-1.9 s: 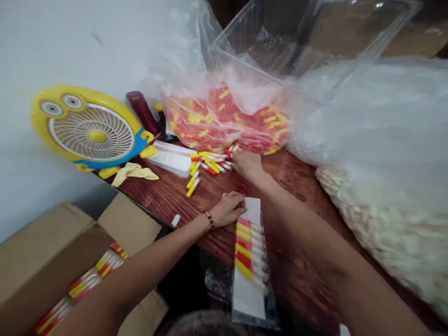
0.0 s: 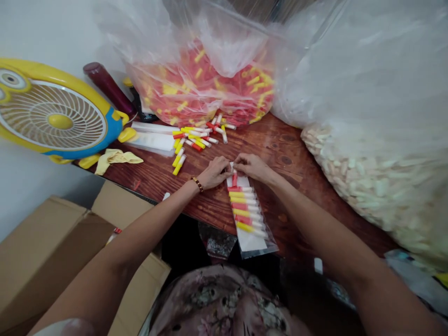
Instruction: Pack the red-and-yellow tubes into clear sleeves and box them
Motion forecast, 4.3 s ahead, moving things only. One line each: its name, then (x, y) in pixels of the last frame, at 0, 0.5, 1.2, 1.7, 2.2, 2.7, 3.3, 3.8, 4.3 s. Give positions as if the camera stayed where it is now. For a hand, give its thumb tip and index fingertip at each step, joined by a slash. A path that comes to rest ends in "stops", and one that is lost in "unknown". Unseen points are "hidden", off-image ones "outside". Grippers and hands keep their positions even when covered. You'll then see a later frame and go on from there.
clear sleeve filled with tubes: (249, 213) (249, 216) (242, 216) (240, 206) (223, 204) (224, 201) (219, 200) (228, 196) (252, 187)
long white card strip: (246, 211) (247, 212) (241, 209) (243, 199) (238, 188) (243, 183) (264, 149) (283, 133) (283, 133)
red-capped white tube: (234, 176) (235, 182) (235, 182) (250, 175) (272, 168) (274, 186) stops
left hand: (232, 173)/(228, 174) (232, 172)/(229, 174) (233, 172)/(228, 174) (235, 179)/(230, 176) (234, 179)/(231, 180) (235, 176)/(232, 178) (227, 176)/(223, 178) (232, 170)/(229, 175) (238, 187)/(236, 184)
right hand: (234, 166)/(234, 166) (234, 170)/(234, 173) (236, 170)/(236, 171) (253, 164)/(252, 163) (284, 166)/(284, 165) (260, 163)/(264, 166) (299, 121)/(303, 126) (251, 170)/(253, 165) (258, 158)/(262, 164)

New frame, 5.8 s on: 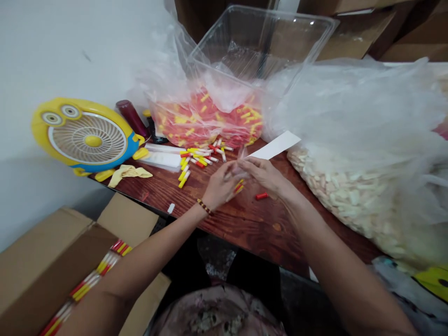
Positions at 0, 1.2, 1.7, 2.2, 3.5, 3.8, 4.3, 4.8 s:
clear sleeve filled with tubes: (237, 182) (221, 182) (219, 186) (214, 185) (216, 185) (218, 189) stops
left hand: (245, 179)/(241, 164) (217, 159)/(216, 162) (215, 159)/(215, 165) (209, 159)/(207, 162) (213, 159)/(210, 163) (218, 163)/(215, 166) (214, 162)/(212, 165) (216, 165)/(213, 166)
right hand: (238, 160)/(237, 167) (236, 191)/(231, 188) (231, 197)/(228, 194) (227, 199)/(225, 194) (225, 188)/(222, 186) (227, 187)/(225, 188) (225, 195)/(221, 191) (224, 185)/(222, 184)

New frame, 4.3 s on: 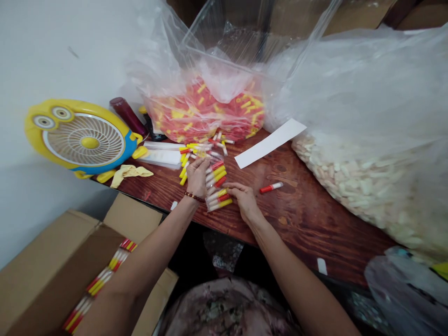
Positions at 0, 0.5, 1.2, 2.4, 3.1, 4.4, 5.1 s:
clear sleeve filled with tubes: (218, 185) (219, 187) (219, 192) (219, 196) (242, 177) (240, 193) (239, 201)
left hand: (214, 157)/(212, 161) (217, 161)/(214, 161) (217, 164)/(215, 164) (222, 168)/(220, 170) (244, 157)/(245, 160) (237, 183)/(237, 181) (240, 186)/(238, 185)
right hand: (228, 191)/(224, 187) (226, 181)/(224, 179) (228, 188)/(225, 187) (229, 185)/(229, 186) (237, 166)/(239, 152) (256, 169)/(254, 171) (253, 171)/(252, 175)

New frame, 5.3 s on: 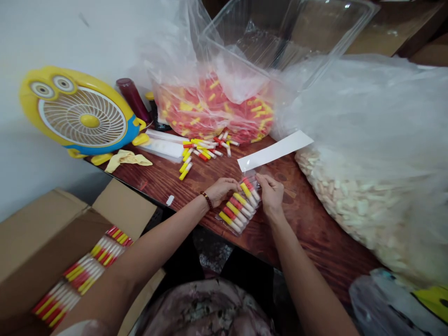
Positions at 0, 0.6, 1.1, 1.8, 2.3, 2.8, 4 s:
clear sleeve filled with tubes: (239, 204) (243, 208) (246, 210) (246, 213) (250, 215) (252, 220) (275, 268)
left hand: (240, 192)/(240, 190) (245, 187)/(243, 187) (244, 193)/(244, 191) (249, 184)/(245, 185) (246, 191)/(246, 190) (249, 191)/(244, 191) (272, 215)/(273, 210)
right hand: (258, 175)/(255, 181) (258, 176)/(256, 184) (259, 176)/(255, 184) (254, 178)/(253, 183) (257, 175)/(255, 184) (261, 180)/(259, 184) (278, 234)/(273, 217)

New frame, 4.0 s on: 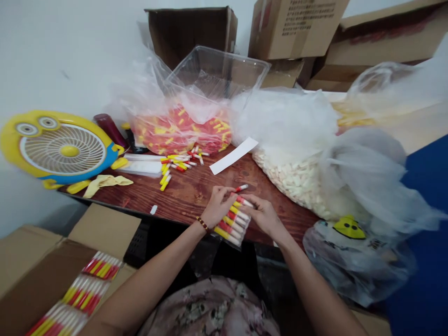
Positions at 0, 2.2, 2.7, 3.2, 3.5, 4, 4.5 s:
clear sleeve filled with tubes: (234, 221) hidden (264, 190) stops
long white card strip: (234, 156) (234, 156) (245, 149) (259, 176) (271, 168) (254, 169) (249, 176)
clear plastic sleeve: hidden (143, 165) (185, 202) (192, 216) (203, 202) (195, 214) (195, 216)
left hand: (235, 195)/(236, 192) (143, 165)/(142, 173) (197, 201)/(191, 201) (206, 195)/(202, 196) (207, 189)/(203, 195) (204, 192)/(200, 199) (206, 194)/(201, 199)
right hand: (240, 207)/(237, 197) (235, 155)/(239, 160) (243, 155)/(245, 160) (256, 184)/(258, 190) (267, 175)/(272, 183) (254, 175)/(256, 183) (251, 179)/(254, 186)

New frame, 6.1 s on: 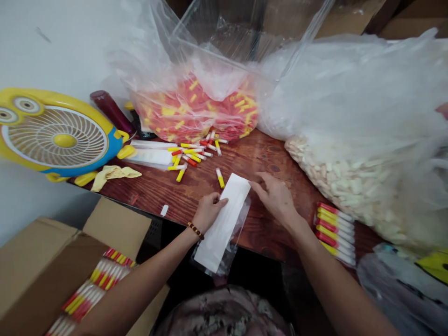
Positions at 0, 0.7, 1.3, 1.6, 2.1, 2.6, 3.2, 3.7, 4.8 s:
long white card strip: (223, 222) (226, 231) (233, 247) (231, 247) (231, 250) (231, 246) (230, 247) (232, 249) hidden
red-capped white tube: hidden (272, 180) (243, 182) (241, 188) (242, 209) (241, 211) (240, 212) (236, 215) hidden
clear plastic sleeve: (223, 233) (226, 244) (234, 256) (232, 256) (231, 256) (231, 256) (230, 257) (233, 256) hidden
yellow-capped white tube: (220, 178) (220, 178) (220, 178) (220, 178) (220, 178) (220, 178) (226, 170) (235, 206) hidden
left hand: (228, 199)/(222, 207) (243, 206)/(242, 195) (240, 208)/(237, 205) (238, 209)/(237, 202) (236, 204)/(235, 205) (236, 204)/(236, 206) (236, 205)/(235, 207) (234, 203)/(232, 204) unknown
right hand: (253, 182)/(254, 174) (274, 184)/(274, 180) (241, 183)/(240, 176) (239, 189)/(239, 183) (238, 196)/(235, 197) (225, 171)/(226, 174) (234, 172)/(229, 164) (234, 196)/(233, 195) (186, 158)/(189, 161)

